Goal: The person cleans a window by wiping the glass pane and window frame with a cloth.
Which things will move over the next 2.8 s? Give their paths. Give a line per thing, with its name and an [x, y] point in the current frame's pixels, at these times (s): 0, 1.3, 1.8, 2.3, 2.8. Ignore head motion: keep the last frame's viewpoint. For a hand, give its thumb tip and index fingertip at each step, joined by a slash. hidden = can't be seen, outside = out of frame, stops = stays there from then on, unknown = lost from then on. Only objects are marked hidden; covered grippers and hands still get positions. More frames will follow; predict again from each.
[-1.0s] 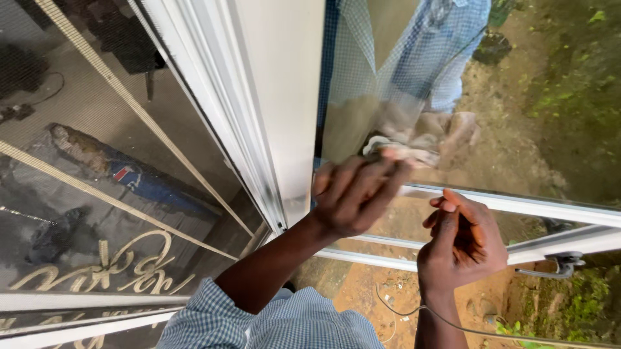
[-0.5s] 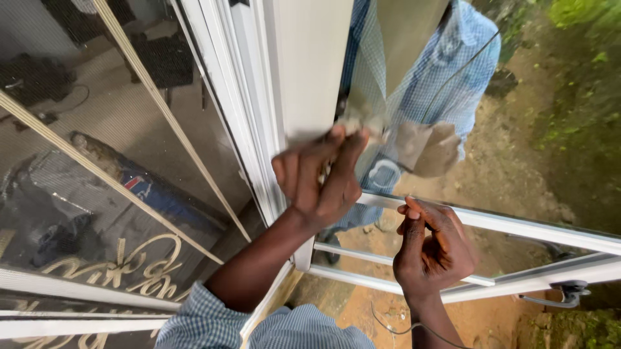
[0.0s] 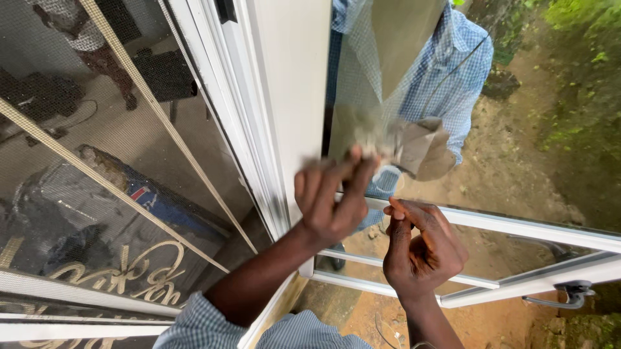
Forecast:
crumpled off-white cloth: [363, 151] outside outside [554, 146] [530, 55]
left hand: [363, 159]/[370, 150] [462, 12]/outside outside [542, 174]/[557, 148] [500, 88]/[517, 59]
right hand: [402, 204]/[397, 195] [477, 169]/[472, 160] [523, 169]/[512, 164] [559, 184]/[550, 181] [547, 181]/[536, 178]

